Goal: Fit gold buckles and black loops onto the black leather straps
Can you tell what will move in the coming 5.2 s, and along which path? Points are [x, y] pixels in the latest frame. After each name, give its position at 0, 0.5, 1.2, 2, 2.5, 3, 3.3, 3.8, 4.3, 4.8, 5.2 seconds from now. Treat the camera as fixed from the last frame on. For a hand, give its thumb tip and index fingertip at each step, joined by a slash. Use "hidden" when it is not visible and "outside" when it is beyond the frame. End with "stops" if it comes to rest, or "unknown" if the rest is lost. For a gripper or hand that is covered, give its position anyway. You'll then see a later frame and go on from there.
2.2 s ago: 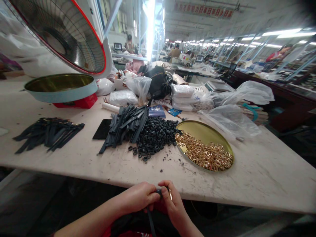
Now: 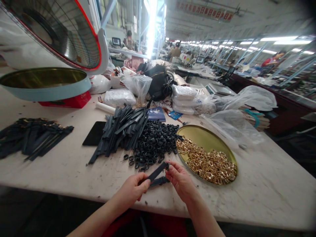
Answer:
black leather strap: [151, 178] [152, 192] [159, 181] [155, 180] [152, 194] [149, 191] [152, 191] [155, 188] [157, 197] [160, 207] [158, 208]
small black loop: [166, 167] [165, 186] hidden hidden hidden hidden hidden hidden hidden hidden hidden
gold buckle: hidden hidden hidden hidden [165, 192] [161, 193] [164, 189] [166, 182] [166, 191] [162, 206] [159, 206]
left hand: [151, 180]/[151, 185] [156, 196]/[154, 204] [162, 180]/[158, 189] [163, 183]/[161, 185] [166, 195]/[159, 195] [161, 194]/[160, 193] [164, 194]/[161, 198] [163, 192]/[167, 196] [162, 201]/[163, 206] [165, 207]/[163, 218] [163, 208]/[160, 219]
right hand: [169, 166]/[167, 163] [168, 189]/[166, 182] [189, 156]/[186, 156] [186, 155]/[184, 156] [164, 199]/[167, 201] [161, 206]/[160, 205] [165, 193]/[165, 185] [170, 181]/[170, 177] [168, 193]/[166, 191] [171, 205]/[166, 208] [164, 207]/[163, 205]

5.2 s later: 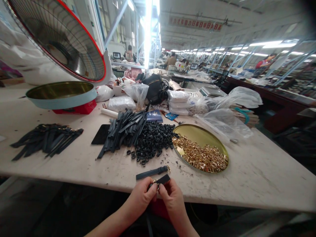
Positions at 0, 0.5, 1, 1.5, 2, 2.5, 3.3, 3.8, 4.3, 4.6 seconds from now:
black leather strap: [155, 184] [154, 171] [146, 164] [151, 171] [154, 175] [153, 174] [148, 172] [152, 183] [157, 191] [157, 195]
gold buckle: [156, 183] hidden hidden hidden hidden hidden [154, 171] hidden hidden hidden
small black loop: hidden hidden [157, 151] [161, 165] [162, 170] [160, 170] [157, 174] [160, 181] [161, 190] [162, 195]
left hand: [158, 183]/[157, 193] [157, 173]/[153, 175] [149, 163]/[150, 168] [155, 168]/[154, 175] [158, 174]/[156, 182] [158, 173]/[158, 180] [154, 173]/[153, 169] [159, 186]/[159, 185] [160, 193]/[160, 189] [160, 197]/[162, 192]
right hand: [160, 183]/[159, 183] [158, 172]/[157, 176] [159, 153]/[157, 153] [163, 162]/[160, 167] [164, 170]/[162, 170] [162, 170]/[159, 169] [159, 170]/[155, 171] [163, 178]/[162, 181] [162, 188]/[161, 187] [166, 194]/[161, 192]

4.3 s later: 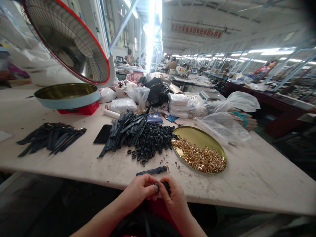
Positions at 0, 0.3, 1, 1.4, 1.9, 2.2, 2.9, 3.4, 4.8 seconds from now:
black leather strap: [156, 187] [156, 190] [153, 165] [150, 180] [155, 174] stops
black leather strap: hidden hidden hidden [141, 127] [150, 148] [152, 177] [137, 172] [134, 170] [145, 176]
small black loop: [160, 187] [160, 191] [156, 165] hidden hidden hidden hidden hidden hidden
small black loop: hidden hidden hidden hidden hidden hidden hidden [153, 152] [159, 165]
left hand: [158, 189]/[159, 185] [159, 193]/[161, 188] [155, 168]/[154, 172] [141, 135]/[142, 132] [142, 155]/[142, 155] [143, 188]/[149, 184] [146, 165]/[148, 165] [142, 162]/[145, 162] [149, 172]/[151, 177]
right hand: [161, 185]/[160, 184] [164, 190]/[159, 188] [158, 165]/[156, 165] [157, 168]/[156, 168] [170, 156]/[165, 154] [172, 159]/[173, 162] [162, 151]/[161, 151] [154, 151]/[154, 151] [160, 165]/[162, 164]

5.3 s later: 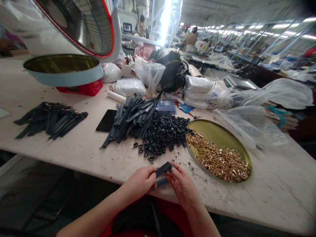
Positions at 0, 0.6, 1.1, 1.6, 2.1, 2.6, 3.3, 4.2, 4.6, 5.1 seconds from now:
black leather strap: [155, 175] [155, 184] [164, 193] [161, 171] [168, 162] [166, 183] [163, 196] [160, 185] [160, 194] [160, 202]
small black loop: [170, 167] [167, 184] [177, 190] hidden hidden hidden hidden hidden hidden hidden
gold buckle: hidden hidden hidden hidden [184, 159] [179, 186] [170, 197] [162, 184] [161, 194] [160, 201]
left hand: [158, 175]/[158, 183] [154, 185]/[152, 193] [166, 197]/[167, 187] [164, 171]/[163, 176] [176, 164]/[173, 168] [179, 184]/[173, 189] [168, 202]/[168, 205] [164, 188]/[161, 191] [167, 196]/[161, 202] [166, 203]/[157, 210]
right hand: [172, 169]/[171, 163] [170, 184]/[167, 180] [171, 197]/[173, 182] [203, 157]/[201, 156] [188, 160]/[185, 159] [181, 188]/[178, 179] [172, 199]/[169, 190] [166, 186]/[163, 184] [167, 196]/[165, 192] [161, 214]/[160, 203]

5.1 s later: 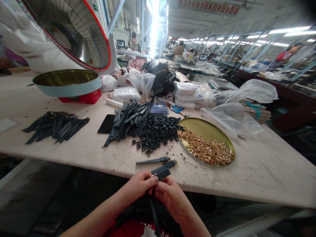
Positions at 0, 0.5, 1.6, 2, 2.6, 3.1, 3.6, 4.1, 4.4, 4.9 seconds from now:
black leather strap: [155, 177] [155, 177] [155, 155] [154, 154] [154, 165] [156, 160] [155, 164] [157, 172] [155, 169] [154, 164]
gold buckle: [155, 176] [154, 177] hidden hidden hidden hidden hidden [160, 172] [161, 168] [163, 164]
small black loop: hidden hidden [172, 136] [168, 151] [165, 162] [162, 157] [162, 161] [164, 168] [161, 169] hidden
left hand: [160, 178]/[153, 185] [158, 181]/[156, 189] [158, 153]/[157, 157] [157, 153]/[156, 158] [159, 165]/[157, 170] [158, 158]/[155, 163] [160, 163]/[159, 168] [161, 174]/[164, 170] [158, 171]/[159, 165] [159, 166]/[157, 165]
right hand: [155, 183]/[155, 177] [159, 178]/[158, 177] [172, 139]/[170, 138] [169, 149]/[168, 149] [167, 160]/[164, 160] [165, 158]/[163, 154] [166, 160]/[165, 156] [166, 167]/[164, 164] [171, 165]/[164, 170] [162, 164]/[161, 166]

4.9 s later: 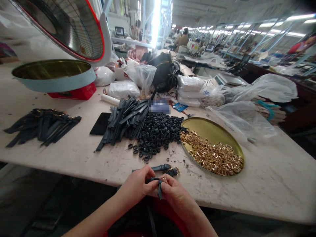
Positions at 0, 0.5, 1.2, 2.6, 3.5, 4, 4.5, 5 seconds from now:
black leather strap: [170, 172] [170, 172] [170, 172] [161, 175] hidden hidden hidden hidden
black leather strap: [152, 180] [155, 183] [157, 208] [160, 180] hidden hidden hidden hidden
black leather strap: hidden hidden hidden hidden hidden [111, 116] [80, 113] [148, 184]
left hand: [158, 182]/[155, 179] [163, 184]/[159, 185] [159, 218]/[163, 213] [159, 182]/[161, 169] [59, 130]/[54, 123] [111, 120]/[109, 118] [87, 113]/[88, 113] [126, 202]/[128, 199]
right hand: [162, 183]/[160, 183] [164, 178]/[165, 173] [166, 205]/[163, 207] [173, 169]/[169, 163] unknown

